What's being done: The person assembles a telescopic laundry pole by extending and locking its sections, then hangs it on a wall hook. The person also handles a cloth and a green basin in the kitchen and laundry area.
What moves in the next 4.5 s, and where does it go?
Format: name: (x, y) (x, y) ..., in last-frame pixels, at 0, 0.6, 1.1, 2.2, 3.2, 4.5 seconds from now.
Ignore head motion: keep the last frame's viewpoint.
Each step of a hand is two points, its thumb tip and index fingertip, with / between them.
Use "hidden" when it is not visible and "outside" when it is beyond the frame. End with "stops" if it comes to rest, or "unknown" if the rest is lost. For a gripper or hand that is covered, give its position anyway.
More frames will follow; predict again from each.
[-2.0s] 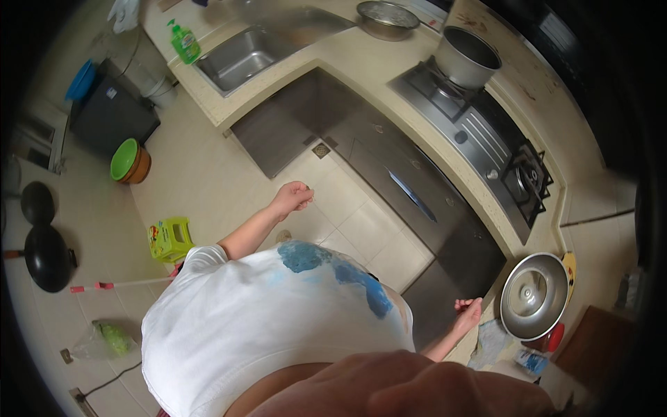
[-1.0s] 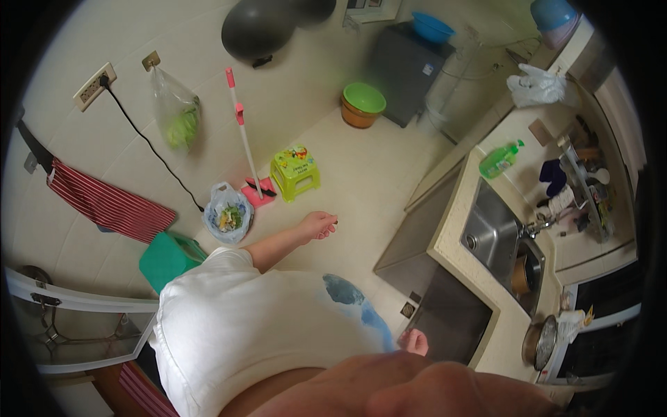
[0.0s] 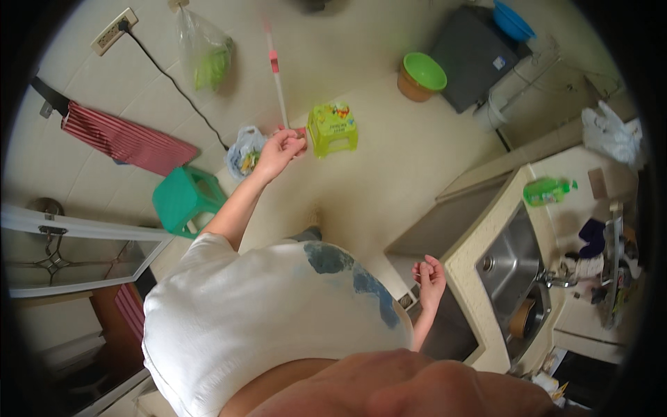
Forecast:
white-framed glass door: (73, 255) (73, 255) (73, 255) (73, 255) (73, 255) (63, 285)
left hand: (301, 142)/(302, 138) outside outside (295, 41)/(276, 30) (169, 295)/(166, 297) (76, 291)/(62, 304)
right hand: (423, 264)/(426, 258) (435, 91)/(433, 90) (444, 5)/(441, 4) (338, 25)/(329, 25) (65, 186)/(66, 184) (72, 229)/(72, 225)

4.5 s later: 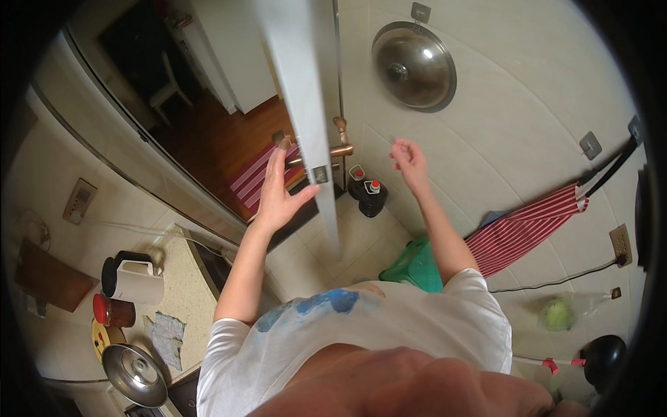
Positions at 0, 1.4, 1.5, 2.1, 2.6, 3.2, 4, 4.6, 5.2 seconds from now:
large steel wok lid with black knob: (413, 67) (381, 58) (380, 59) (371, 55) (382, 55) (530, 141) (125, 400) hidden hidden
white-framed glass door: (307, 125) (242, 101) (241, 100) (238, 100) (243, 122) (229, 195) hidden hidden hidden
left hand: (319, 189)/(286, 145) (275, 187)/(248, 165) (276, 187)/(248, 165) (275, 192)/(251, 173) (282, 188)/(252, 164) (285, 320)/(261, 303) outside outside outside
right hand: (395, 148)/(396, 140) (367, 66)/(370, 57) (366, 66)/(369, 57) (354, 55)/(355, 46) (375, 65)/(375, 52) (462, 195)/(495, 178) (160, 396)/(143, 389) unknown

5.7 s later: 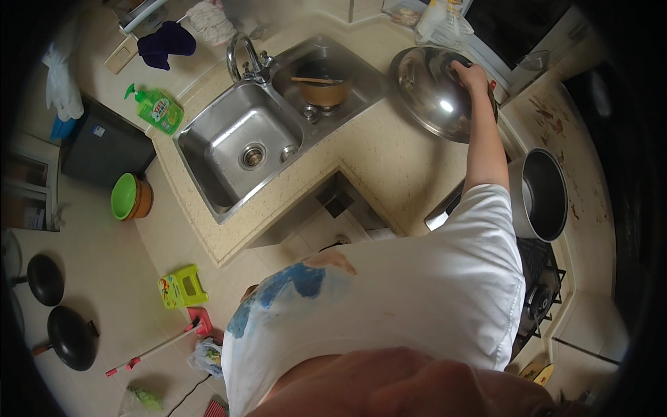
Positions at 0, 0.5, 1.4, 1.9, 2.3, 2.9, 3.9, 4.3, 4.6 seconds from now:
left hand: (263, 292)/(258, 284) (266, 278)/(259, 271) (268, 281)/(260, 272) (216, 322)/(209, 314) (177, 318)/(171, 310) (131, 256)/(130, 251) (109, 144)/(112, 140) (119, 115)/(122, 111) (130, 89)/(133, 86)
right hand: (451, 63)/(461, 76) (446, 66)/(454, 79) (366, 130)/(364, 140) (239, 190)/(245, 195) (159, 203)/(173, 212) (126, 145)/(128, 144) (116, 103)/(120, 106) (125, 92)/(126, 92) (140, 73)/(140, 79)

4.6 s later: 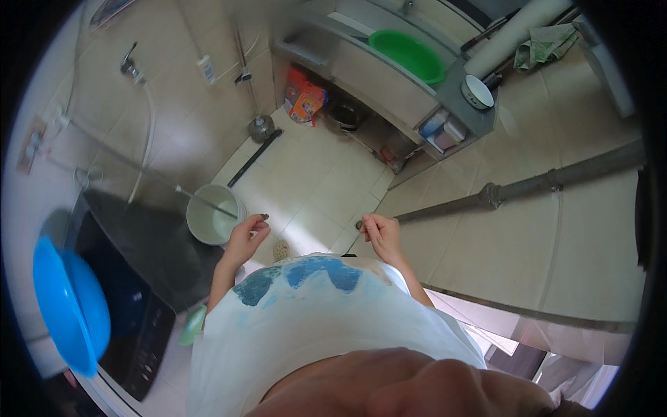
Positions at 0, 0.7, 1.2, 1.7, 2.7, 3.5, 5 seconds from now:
left hand: (267, 230)/(264, 219) (334, 81)/(335, 74) (369, 15)/(368, 16) outside outside outside (352, 54)/(362, 49)
right hand: (362, 218)/(363, 231) (410, 106)/(413, 102) (413, 80)/(417, 78) (403, 78)/(406, 86) (403, 92)/(405, 101) (402, 84)/(405, 91) (379, 114)/(368, 124)

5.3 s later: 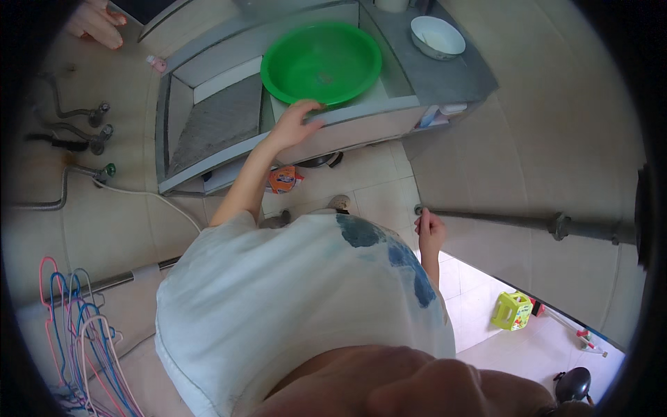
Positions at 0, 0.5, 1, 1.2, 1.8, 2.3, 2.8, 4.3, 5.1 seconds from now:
left hand: (321, 123)/(323, 106) (337, 108)/(338, 93) (398, 121)/(407, 103) (429, 195)/(444, 185) (485, 345)/(492, 346) (522, 313)/(524, 309) (561, 281)/(563, 276) (610, 209)/(610, 206) (609, 172)/(608, 169)
right hand: (424, 210)/(417, 223) (433, 210)/(424, 220) (423, 234)/(422, 235) (434, 261)/(433, 260) (483, 340)/(481, 338) (531, 319)/(528, 319) (561, 293)/(559, 291) (613, 227)/(611, 228) (618, 176)/(619, 174)

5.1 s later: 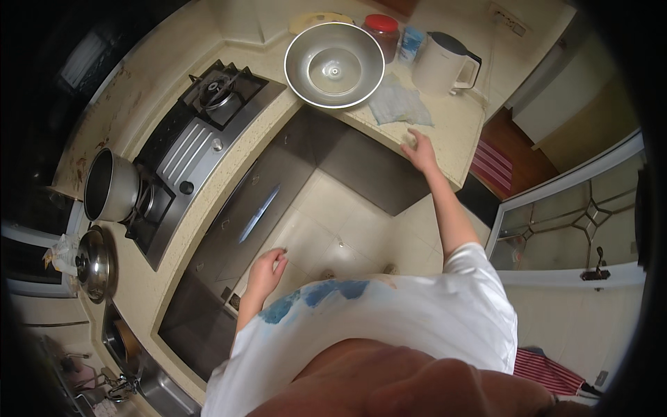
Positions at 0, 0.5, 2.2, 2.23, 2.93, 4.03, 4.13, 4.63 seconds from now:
grey dishcloth with yellow trim: (399, 104) (401, 114) (551, 159) (551, 157) (564, 124) (541, 74) (538, 70) (520, 43)
left hand: (285, 261)/(283, 254) (283, 287)/(277, 282) (534, 152)/(537, 162) (536, 146)/(541, 157) (558, 114)/(555, 111) (529, 72)/(525, 70) (526, 70)/(523, 69) (513, 35)/(510, 31)
right hand: (403, 145)/(410, 130) (415, 131)/(416, 127) (555, 164)/(548, 155) (554, 161)/(547, 153) (562, 138)/(558, 137) (544, 75)/(540, 73) (541, 70)/(537, 68) (523, 48)/(518, 46)

